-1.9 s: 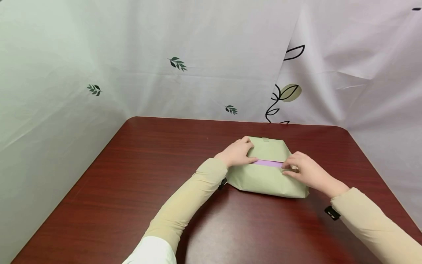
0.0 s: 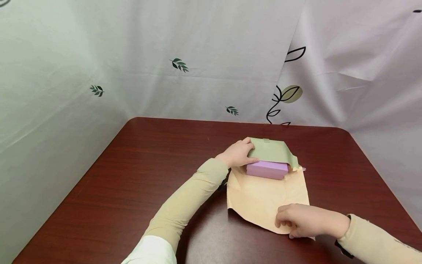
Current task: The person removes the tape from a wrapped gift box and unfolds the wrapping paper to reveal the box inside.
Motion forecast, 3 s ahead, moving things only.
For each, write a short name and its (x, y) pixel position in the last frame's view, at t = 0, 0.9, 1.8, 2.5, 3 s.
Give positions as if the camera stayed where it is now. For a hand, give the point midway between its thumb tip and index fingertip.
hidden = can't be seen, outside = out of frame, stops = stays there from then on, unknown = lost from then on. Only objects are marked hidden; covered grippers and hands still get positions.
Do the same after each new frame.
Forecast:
left hand: (255, 156) (255, 156) (255, 156) (246, 141) unknown
right hand: (286, 236) (281, 186) (288, 162) (295, 141) unknown

